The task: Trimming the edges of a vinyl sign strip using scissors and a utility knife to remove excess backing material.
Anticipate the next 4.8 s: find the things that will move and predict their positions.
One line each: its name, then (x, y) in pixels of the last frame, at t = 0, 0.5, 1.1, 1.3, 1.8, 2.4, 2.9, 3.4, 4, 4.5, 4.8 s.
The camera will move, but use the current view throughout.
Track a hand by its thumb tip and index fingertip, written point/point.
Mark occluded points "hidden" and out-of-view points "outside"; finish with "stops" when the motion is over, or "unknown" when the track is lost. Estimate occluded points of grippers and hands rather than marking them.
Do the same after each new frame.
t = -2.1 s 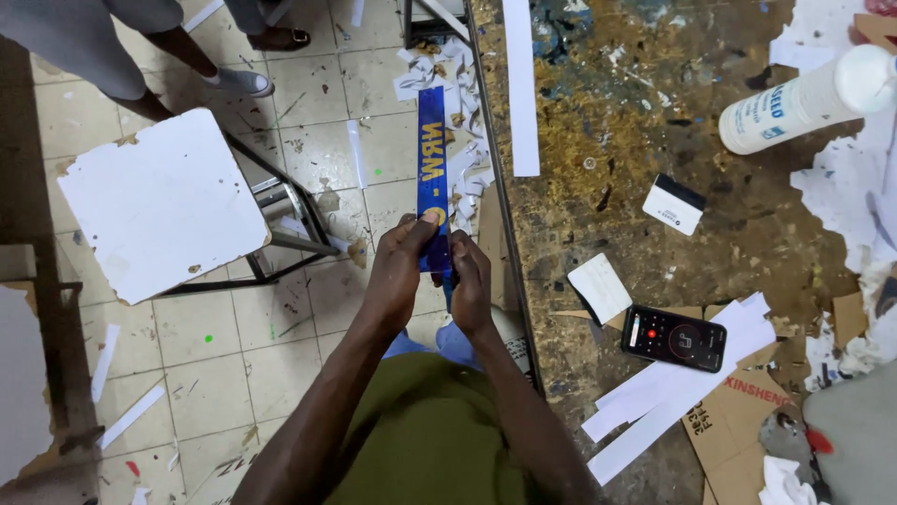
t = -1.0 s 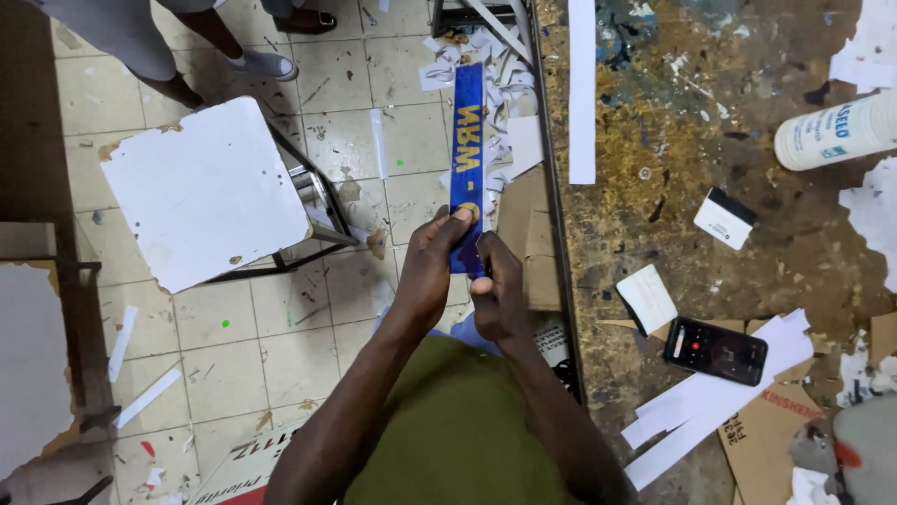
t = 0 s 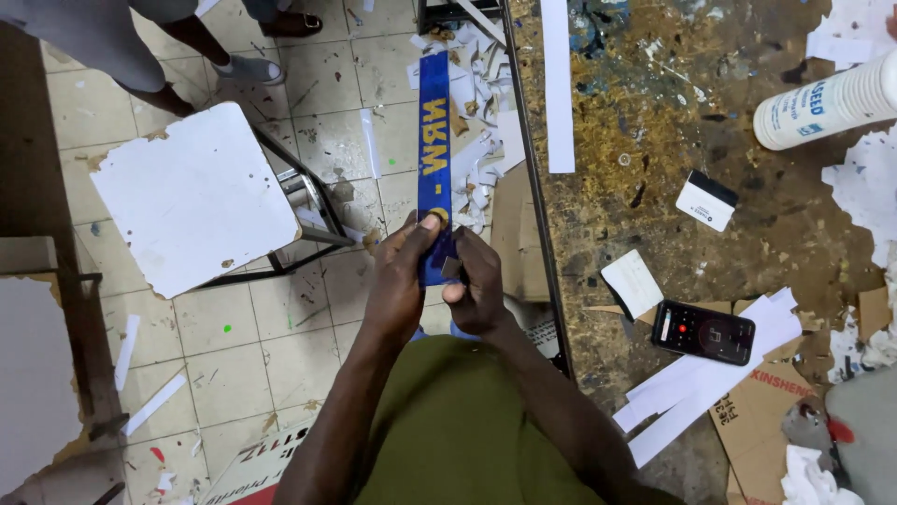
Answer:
blue sign strip with yellow lettering: (433, 168) (421, 126) (428, 142) (429, 138) (444, 145) (424, 126) (436, 129) (452, 127) (440, 120) (424, 139) (438, 162)
blue utility knife: (454, 271) (471, 263) (501, 265) (496, 276) (455, 259) (440, 263) (453, 275) (465, 267) (469, 291) (487, 280) (457, 274)
left hand: (433, 219)/(451, 240) (427, 203)/(427, 244) (457, 254)/(457, 280) (452, 259)/(445, 284) (449, 268)/(446, 286) (440, 249)/(449, 250) (452, 240)/(462, 255) (466, 236)/(473, 247) (462, 232)/(464, 245) (439, 257)/(444, 262) (423, 293)/(427, 290)
right hand: (448, 297)/(437, 261) (440, 259)/(446, 262) (470, 257)/(469, 265) (527, 252)/(466, 243) (471, 226)/(457, 252) (457, 226)/(444, 257) (469, 240)/(444, 267) (486, 229)/(455, 246) (491, 265)/(460, 282) (460, 250)/(455, 241) (419, 261)/(427, 256)

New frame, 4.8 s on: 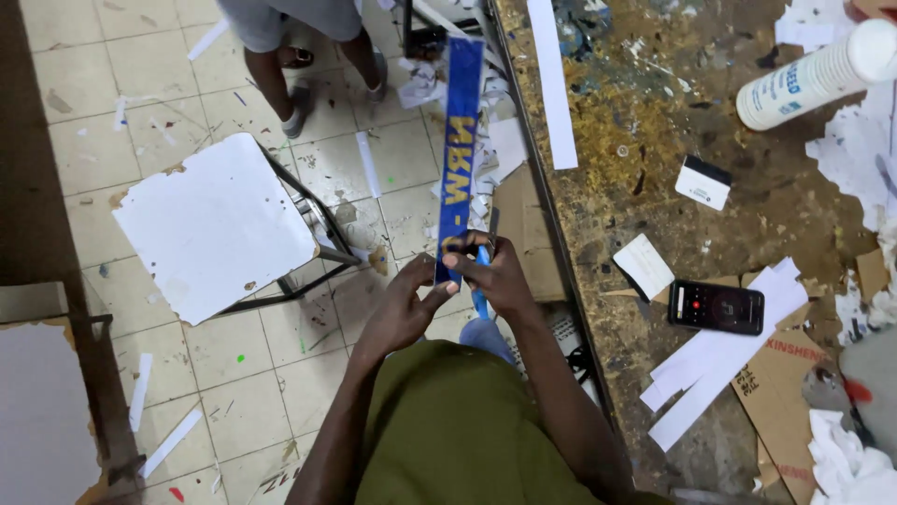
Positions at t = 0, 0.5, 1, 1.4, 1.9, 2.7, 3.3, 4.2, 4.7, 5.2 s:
blue sign strip with yellow lettering: (457, 163) (437, 224) (415, 216) (384, 196) (415, 214) (392, 230) (423, 237) (447, 236) (452, 240) (453, 228)
blue utility knife: (482, 267) (464, 250) (477, 241) (484, 250) (492, 232) (454, 249) (459, 187) (484, 207) (487, 205) (477, 219)
left hand: (455, 285)/(456, 283) (422, 266)/(422, 250) (424, 211)/(418, 215) (363, 195)/(360, 202) (333, 240)/(294, 226) (401, 193)/(403, 215) (428, 197)/(429, 231) (467, 191)/(463, 224) (469, 199)/(466, 229) (473, 181)/(468, 212)
right hand: (445, 257)/(452, 252) (417, 244)/(423, 239) (438, 243)/(442, 233) (468, 218)/(472, 209) (483, 188)/(484, 200) (447, 237)/(455, 216) (457, 186)/(455, 191) (502, 178)/(479, 213) (503, 168)/(482, 205) (490, 188)/(470, 228)

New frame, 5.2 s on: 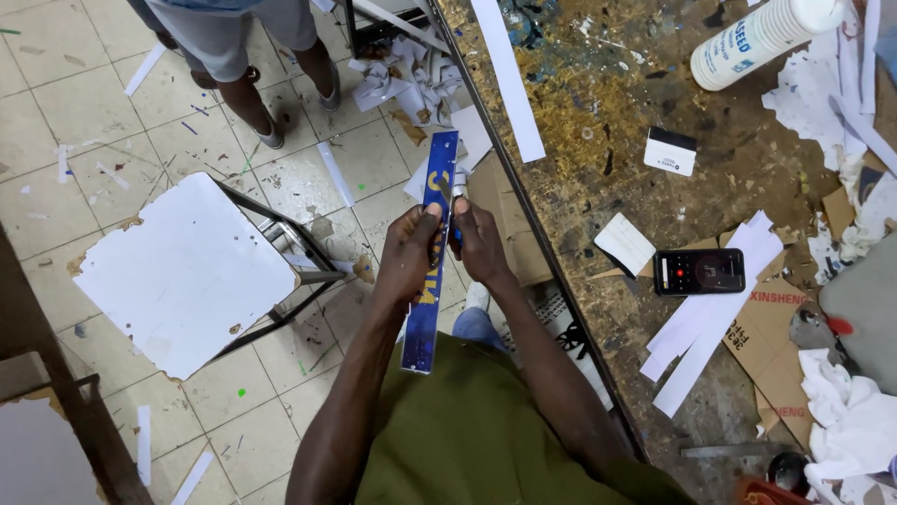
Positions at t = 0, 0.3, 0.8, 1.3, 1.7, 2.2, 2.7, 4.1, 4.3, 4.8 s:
blue sign strip with yellow lettering: (432, 250) (422, 233) (410, 207) (413, 211) (410, 213) (398, 216) (399, 217) (399, 209) stops
blue utility knife: (454, 229) (442, 240) (433, 255) (438, 255) (435, 254) (433, 271) (450, 288) (442, 277) stops
left hand: (443, 198)/(444, 231) (430, 182)/(433, 217) (408, 162)/(415, 193) (410, 166)/(420, 195) (407, 174)/(416, 202) (390, 184)/(407, 198) (391, 184)/(403, 199) (390, 177)/(405, 193) stops
right hand: (462, 196)/(449, 238) (448, 214)/(440, 250) (439, 232)/(436, 270) (442, 227)/(435, 263) (439, 226)/(433, 255) (434, 248)/(431, 281) (444, 262)/(442, 293) (429, 279)/(436, 288) (430, 280)/(440, 289) (434, 270)/(446, 295)

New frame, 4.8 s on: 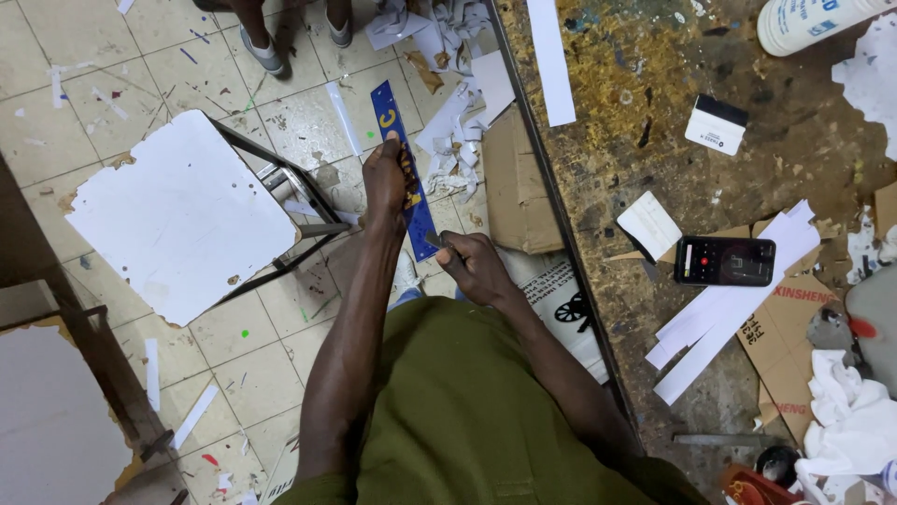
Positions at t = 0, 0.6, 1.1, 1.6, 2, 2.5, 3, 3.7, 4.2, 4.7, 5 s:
blue sign strip with yellow lettering: (404, 171) (392, 162) (389, 156) (395, 178) (414, 208) (469, 184) (468, 172) (331, 221) (370, 236) (397, 206) (401, 228)
blue utility knife: (447, 251) (455, 261) (475, 260) (493, 268) (524, 270) (562, 265) (559, 259) (472, 260) (505, 244) (530, 237) (535, 252)
left hand: (400, 129)/(413, 155) (381, 120)/(392, 148) (367, 120)/(376, 148) (422, 176)/(421, 179) (352, 162)/(357, 158) (366, 171)/(333, 143) (411, 197)/(403, 157) (383, 218)/(395, 201) (279, 225)/(292, 208) (413, 237)/(396, 207) (438, 219)/(439, 204)
right hand: (439, 241)/(451, 268) (437, 263)/(452, 277) (447, 247)/(440, 246) (464, 242)/(466, 248) (498, 244)/(499, 248) (545, 228)/(544, 235) (544, 226)/(542, 233) (441, 234)/(442, 243) (476, 226)/(475, 234) (503, 209)/(498, 222) (506, 225)/(502, 236)

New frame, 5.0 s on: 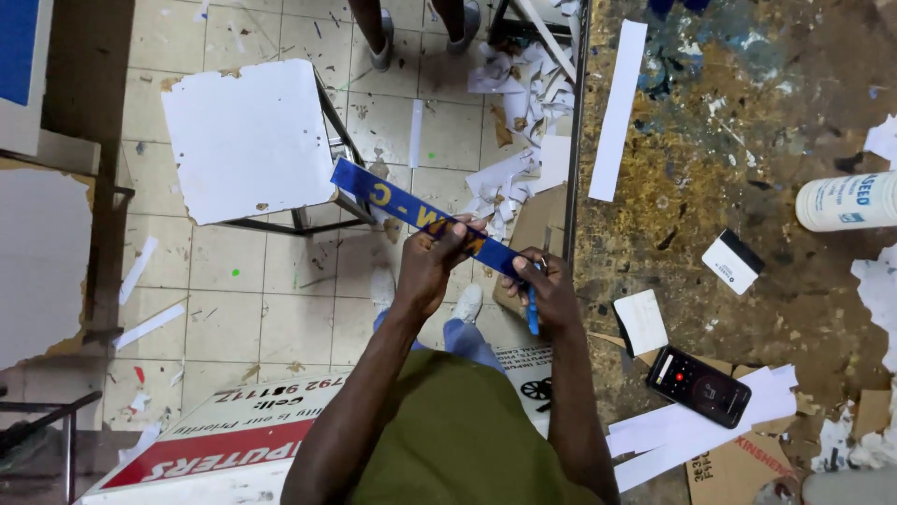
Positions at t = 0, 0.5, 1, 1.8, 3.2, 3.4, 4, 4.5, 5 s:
blue sign strip with yellow lettering: (428, 220) (414, 234) (395, 218) (335, 213) (404, 141) (403, 137) (436, 169) (449, 180) (434, 168)
blue utility knife: (533, 295) (518, 311) (494, 313) (472, 298) (455, 278) (443, 287) (443, 254) (439, 252) (432, 260)
left hand: (463, 224)/(469, 215) (292, 160)/(306, 148) (443, 269)/(452, 254) (444, 243)/(415, 280) (421, 205)/(417, 229) (408, 197)/(410, 227) (423, 231)/(442, 263) (424, 243)/(451, 249) (416, 226)/(428, 255)
right hand: (517, 259)/(509, 268) (504, 277)/(497, 287) (487, 279)/(479, 290) (463, 258)/(464, 246) (472, 263)/(487, 253) (472, 259)/(465, 248) (472, 219)/(442, 233) (466, 214)/(433, 230) (455, 235)/(435, 245)

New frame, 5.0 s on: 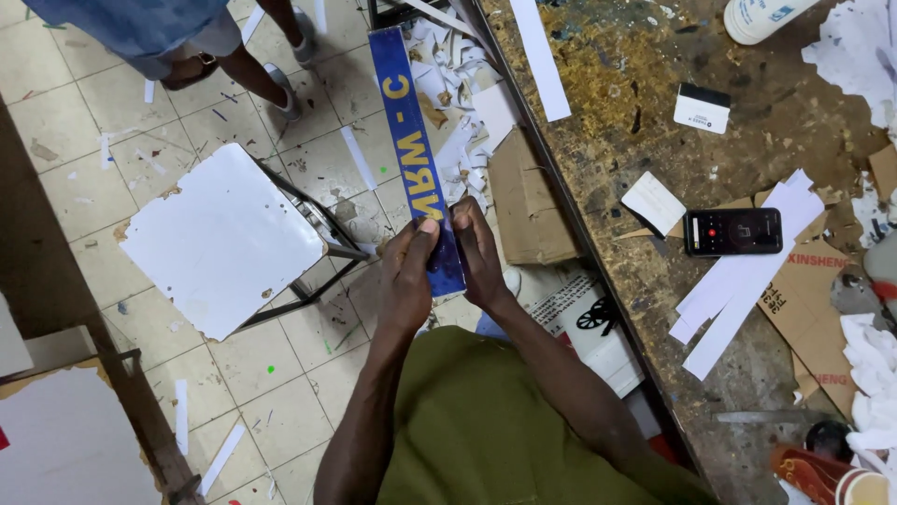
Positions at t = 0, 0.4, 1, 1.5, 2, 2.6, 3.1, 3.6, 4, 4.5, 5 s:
blue sign strip with yellow lettering: (416, 163) (406, 156) (388, 141) (398, 116) (449, 134) (451, 140) (428, 144) (453, 150) (437, 164) (422, 131) (458, 146)
blue utility knife: (455, 245) (451, 267) (454, 294) (510, 266) (522, 260) (528, 260) (515, 235) (517, 277) (505, 283) (491, 263) (491, 230)
left hand: (428, 222)/(452, 242) (425, 204)/(443, 230) (410, 190)/(423, 206) (420, 191)/(439, 223) (462, 210)/(473, 241) (465, 211)/(477, 243) (439, 223)/(465, 212) (435, 225)/(489, 207) (466, 245)/(478, 238) (454, 221)/(453, 229) (467, 231)/(474, 246)
right hand: (465, 212)/(450, 232) (467, 232)/(453, 247) (459, 265)/(448, 282) (482, 239)/(477, 254) (496, 233)/(491, 234) (495, 243)/(488, 243) (513, 250)/(528, 177) (480, 270)/(477, 268) (473, 276)/(473, 270) (493, 246)/(488, 231) (501, 182)/(482, 212)

